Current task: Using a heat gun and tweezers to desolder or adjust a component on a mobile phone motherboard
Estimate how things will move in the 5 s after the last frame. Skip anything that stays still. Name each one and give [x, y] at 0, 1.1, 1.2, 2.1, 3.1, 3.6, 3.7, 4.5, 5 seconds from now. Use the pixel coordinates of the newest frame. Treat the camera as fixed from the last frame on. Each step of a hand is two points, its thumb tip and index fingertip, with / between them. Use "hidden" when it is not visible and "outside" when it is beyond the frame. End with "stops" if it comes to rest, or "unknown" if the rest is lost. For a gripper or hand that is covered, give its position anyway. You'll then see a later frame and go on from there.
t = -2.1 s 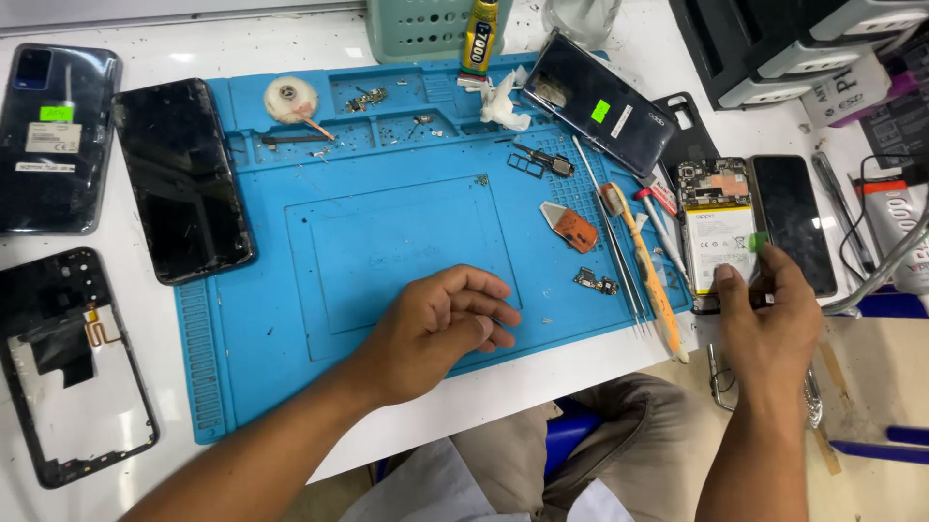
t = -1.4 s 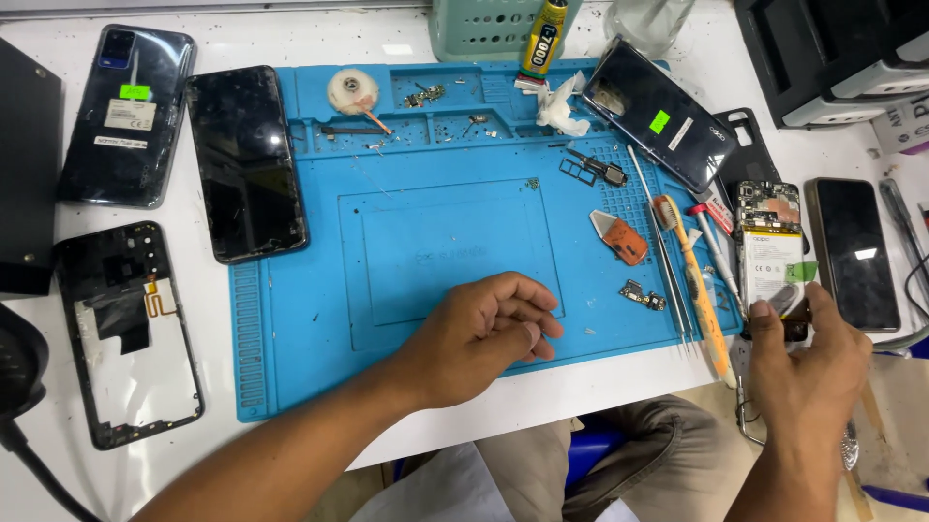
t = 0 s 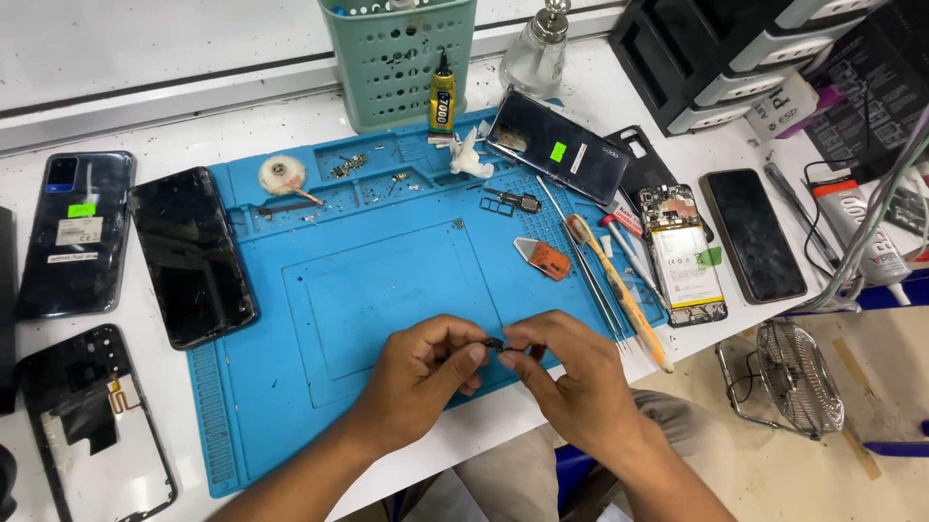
small black circuit board: [493, 344] [497, 354] [497, 356] [492, 346] [398, 325] [387, 312] [396, 315] [430, 317] [444, 321]
metal circuit board holder with spring clamp: hidden [545, 128] [545, 128] [544, 152] [478, 320] [480, 339] [480, 340] [478, 340] [471, 339]
dark phone back cover with green sticker: [559, 148] [621, 138] [620, 137] [605, 160] stops
left hand: [481, 350]/[491, 344] [479, 348]/[484, 350] [478, 347]/[484, 351] [471, 338]/[475, 346] [365, 294]/[383, 307] [369, 297]/[390, 286] [377, 301]/[402, 288] [418, 314]/[434, 286] [435, 321]/[433, 319]
right hand: [504, 355]/[509, 338] [613, 165]/[657, 163] [599, 161]/[637, 149] [572, 177]/[560, 183] [505, 331]/[498, 314] [508, 327]/[491, 329] [506, 326]/[489, 328] [511, 337]/[480, 327] [494, 340]/[484, 320]

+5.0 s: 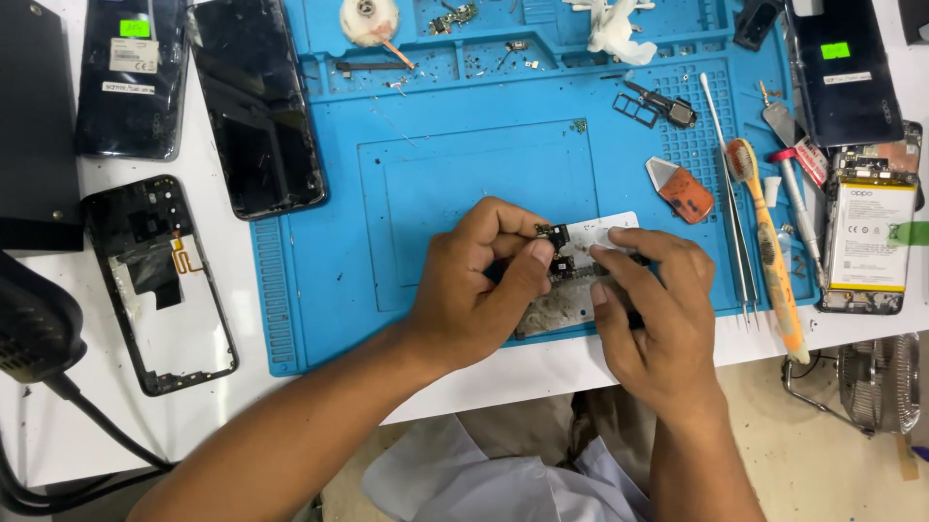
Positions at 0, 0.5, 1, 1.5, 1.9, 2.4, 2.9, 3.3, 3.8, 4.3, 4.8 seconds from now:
small black circuit board: [557, 249] [588, 279] [597, 280] [634, 253] [655, 257] [637, 266] [642, 225] [623, 215] [654, 243] [608, 271] [588, 282]
metal circuit board holder with spring clamp: [578, 276] [578, 273] [586, 271] [586, 273] [581, 268] [563, 273] [567, 259] [557, 258] [556, 260] [557, 248] [553, 252]
left hand: [546, 247]/[539, 243] [573, 287]/[581, 275] [576, 285]/[584, 272] [568, 293]/[556, 257] [553, 272]/[534, 284] [557, 291]/[533, 308] [591, 330]/[583, 308] [592, 343]/[581, 315] [578, 330]/[584, 306] [607, 334]/[595, 279] [570, 285]/[569, 296]
right hand: [604, 282]/[596, 254] [603, 299]/[617, 271] [622, 298]/[619, 295] [665, 272]/[662, 274] [685, 277]/[678, 288] [670, 289]/[656, 292] [680, 242]/[662, 243] [655, 225]/[644, 233] [688, 254]/[681, 263] [603, 302]/[628, 301] [619, 306]/[635, 288]

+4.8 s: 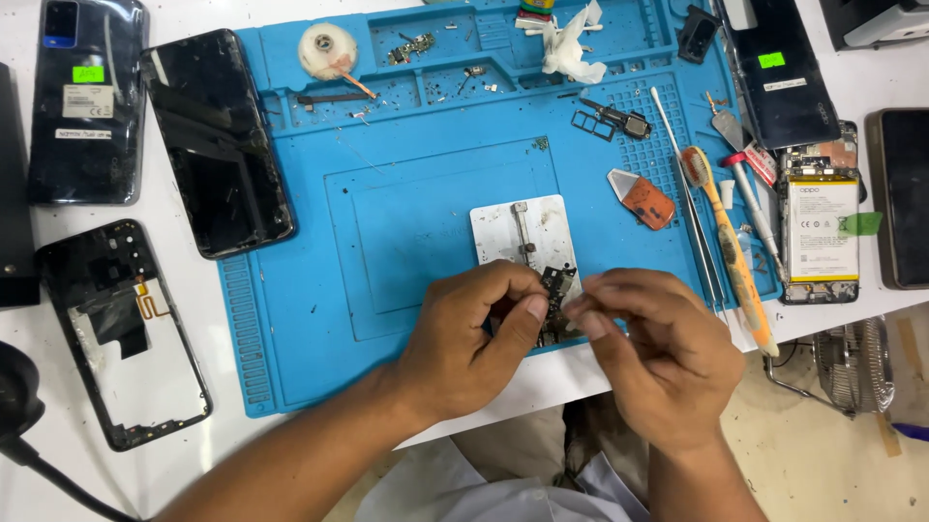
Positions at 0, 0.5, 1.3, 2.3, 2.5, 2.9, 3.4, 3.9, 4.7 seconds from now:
small black circuit board: [556, 294] [569, 300] [572, 316] [578, 306] [578, 306] [562, 309] [518, 321] [548, 321] [568, 307]
left hand: [539, 299]/[539, 310] [546, 313]/[546, 320] [535, 304]/[545, 308] [550, 314]/[559, 280] [547, 311]/[558, 281] [547, 318]/[554, 286] [459, 334]/[479, 292] [494, 313]/[526, 311] [524, 284]/[556, 278]
right hand: [588, 315]/[601, 296] [594, 306]/[598, 288] [604, 322]/[615, 306] [616, 330]/[624, 311] [611, 329]/[622, 289] [585, 328]/[579, 291] [610, 339]/[595, 300] [608, 332]/[591, 295] [595, 321]/[591, 286]

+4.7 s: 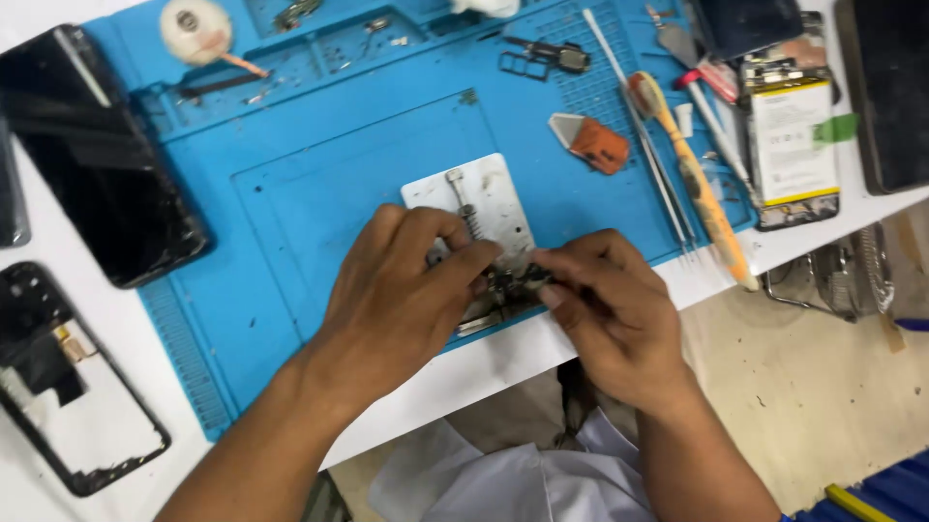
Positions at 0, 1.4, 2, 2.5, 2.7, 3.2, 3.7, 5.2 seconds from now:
small black circuit board: [515, 277] [494, 302] [494, 303] [491, 305] stops
metal circuit board holder with spring clamp: [473, 238] [452, 246] stops
left hand: [465, 258]/[496, 248] [464, 291]/[482, 301] [455, 288]/[490, 292] [455, 288]/[484, 296] [455, 290]/[484, 298] [461, 290]/[472, 301] [466, 291]/[455, 316] [464, 293]/[466, 309]
right hand: [548, 288]/[539, 250] [530, 303]/[524, 263] [529, 298]/[525, 267] [523, 300]/[521, 272] [523, 300]/[521, 272] [519, 302]/[517, 272] [520, 302]/[518, 277] [516, 304]/[520, 280]

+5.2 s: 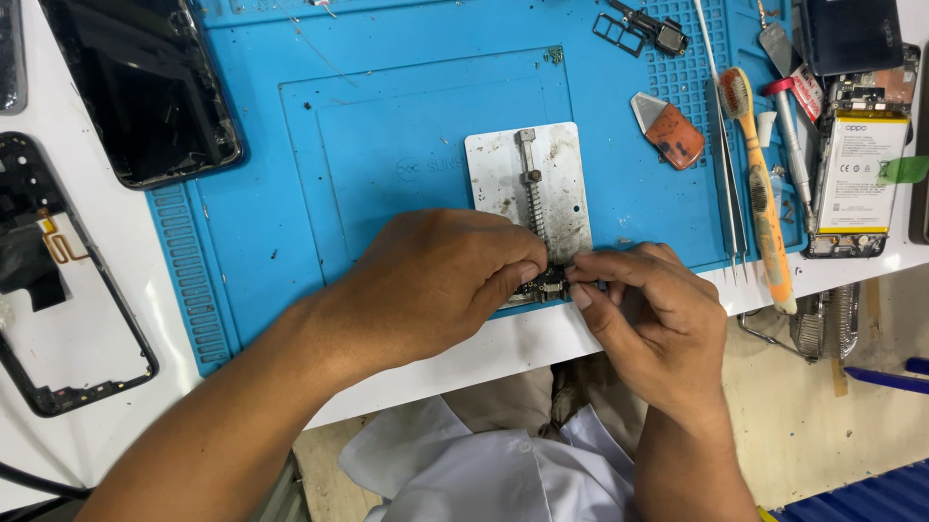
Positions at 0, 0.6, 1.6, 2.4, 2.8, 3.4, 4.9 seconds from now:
right hand: [573, 287]/[581, 262] [551, 308]/[575, 260] [554, 306]/[573, 266] [544, 304]/[570, 257] [543, 303]/[572, 258] [551, 310]/[577, 262] [557, 307]/[576, 270]

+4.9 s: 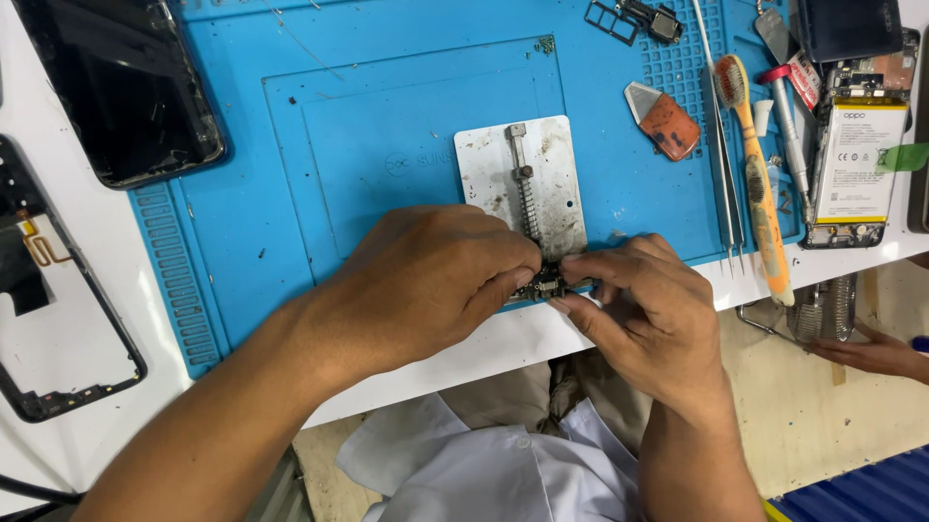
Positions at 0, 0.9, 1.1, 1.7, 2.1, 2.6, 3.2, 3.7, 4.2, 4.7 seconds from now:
left hand: [529, 268]/[513, 287] [524, 273]/[514, 288] [524, 274]/[511, 291] [527, 272]/[511, 295] [526, 275]/[516, 290] [557, 295]/[531, 179] [539, 323]/[544, 184] [539, 317]/[549, 189] [532, 314]/[547, 188] [532, 311]/[547, 187]
right hand: [552, 303]/[570, 265] [524, 308]/[543, 240] [524, 304]/[543, 241] [527, 306]/[544, 256] [527, 308]/[543, 263] [533, 299]/[546, 258] [535, 307]/[545, 262] [537, 309]/[566, 220] [541, 319]/[556, 220] [554, 237]/[542, 227]

